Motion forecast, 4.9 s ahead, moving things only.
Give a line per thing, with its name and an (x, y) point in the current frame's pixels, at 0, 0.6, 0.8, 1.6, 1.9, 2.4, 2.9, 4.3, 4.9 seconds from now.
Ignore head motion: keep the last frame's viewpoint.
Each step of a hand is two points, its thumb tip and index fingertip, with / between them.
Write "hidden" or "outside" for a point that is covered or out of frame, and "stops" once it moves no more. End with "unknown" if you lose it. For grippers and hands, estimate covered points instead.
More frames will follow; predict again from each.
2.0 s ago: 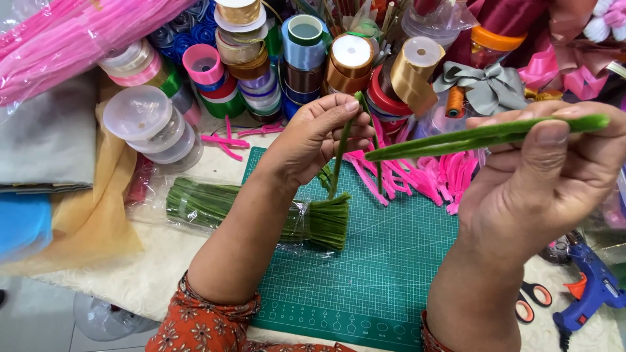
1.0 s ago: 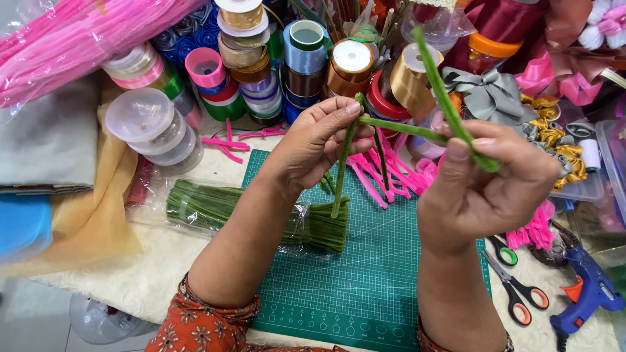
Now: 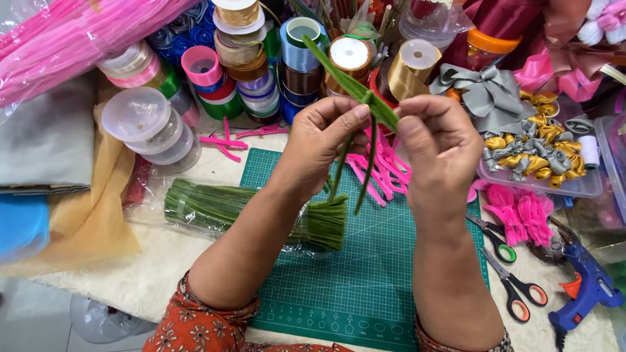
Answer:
green pipe cleaner: (370, 149) (354, 157) (358, 156) (365, 192) (376, 204) (354, 198) (378, 157) (362, 151) (363, 185)
green pipe cleaner: (360, 92) (390, 110) (407, 108) (432, 81) (444, 80) (466, 61) (480, 75) (487, 76) (486, 74)
left hand: (365, 111)/(365, 114) (367, 122)/(366, 125) (370, 122)/(371, 123) (384, 157)/(384, 160) (389, 167)/(388, 171) (382, 127)/(404, 151) (391, 152)/(393, 153) (391, 138)/(391, 142) (394, 149)/(397, 158)
right hand: (403, 116)/(405, 107) (389, 128)/(391, 126) (391, 131)/(394, 125) (417, 114)/(412, 108) (420, 115)/(422, 108) (418, 119)/(417, 113) (430, 119)/(430, 118) (417, 119)/(426, 120) (422, 118)/(482, 71)

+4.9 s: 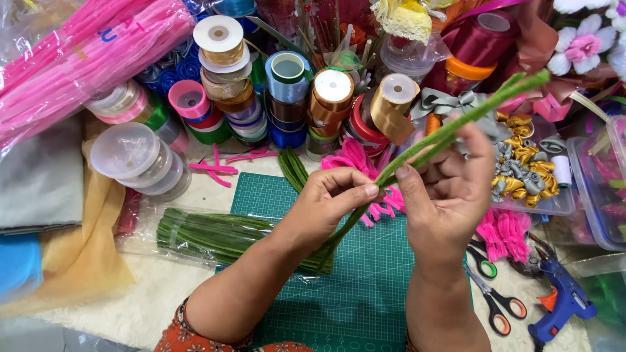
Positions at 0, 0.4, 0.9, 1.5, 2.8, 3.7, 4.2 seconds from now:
green pipe cleaner: (349, 224) (341, 225) (343, 231) (335, 240) (342, 230) (336, 251) (338, 261)
green pipe cleaner: (458, 127) (461, 160) (459, 140) (460, 173) (462, 198) (468, 226) (467, 246)
left hand: (377, 190)/(380, 197) (370, 184)/(373, 190) (377, 188)/(379, 197) (376, 219)/(378, 218) (374, 211)/(374, 214) (375, 221)/(376, 223) (383, 245)/(386, 243)
right hand: (401, 164)/(454, 123) (399, 181)/(414, 165) (408, 175)/(396, 156) (385, 216)/(383, 202) (402, 215)/(411, 200) (379, 230)/(385, 208) (384, 249)/(383, 242)

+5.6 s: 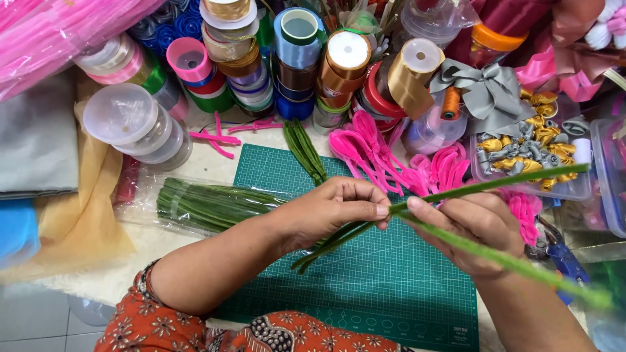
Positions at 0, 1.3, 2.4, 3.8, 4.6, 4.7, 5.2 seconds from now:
green pipe cleaner: (340, 238) (362, 204) (373, 120) (349, 172) (340, 154) (342, 154) (328, 149)
green pipe cleaner: (489, 191) (442, 141) (456, 48) (378, 145) (355, 147) (352, 147) (360, 148)
left hand: (389, 212)/(388, 221) (381, 184)/(384, 192) (381, 120)/(377, 119) (377, 151)/(370, 145) (357, 112)/(358, 115) (352, 109)/(351, 109) (353, 101)/(349, 103)
right hand: (411, 207)/(419, 200) (394, 180)/(390, 182) (393, 109)/(391, 119) (382, 134)/(377, 145) (364, 121)/(358, 121) (360, 118)/(357, 117) (362, 118)/(370, 112)

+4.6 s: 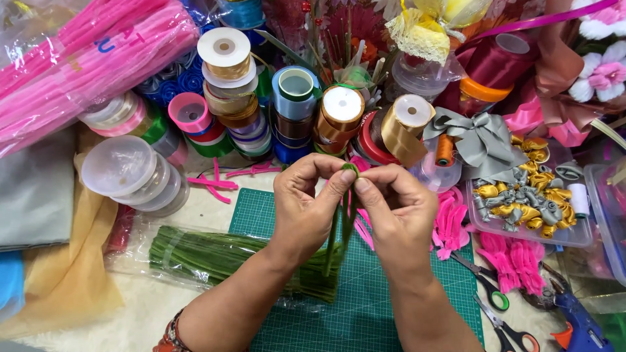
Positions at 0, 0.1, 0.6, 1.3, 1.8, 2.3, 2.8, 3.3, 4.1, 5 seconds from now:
green pipe cleaner: (335, 210) (337, 210) (324, 205) (327, 197) (351, 180) (342, 171) (332, 164) (328, 155) (307, 156) (309, 159)
green pipe cleaner: (350, 203) (347, 203) (356, 204) (338, 197) (358, 180) (348, 181) (339, 173) (337, 169) (313, 156) (316, 158)
left hand: (352, 170)/(352, 172) (347, 166)/(345, 166) (347, 160)/(343, 161) (335, 151)/(332, 147) (359, 163)/(357, 159) (356, 167)/(350, 154) (340, 154)/(335, 149) (346, 159)/(331, 131) (300, 126)/(302, 123) (286, 129)/(314, 113)
right hand: (359, 178)/(352, 178) (355, 175)/(351, 174) (357, 174)/(365, 168) (339, 178)/(349, 168) (359, 168)/(369, 161) (343, 170)/(350, 162) (342, 172)/(348, 160) (339, 173)/(343, 165) (322, 182)/(329, 172) (328, 188)/(333, 178)

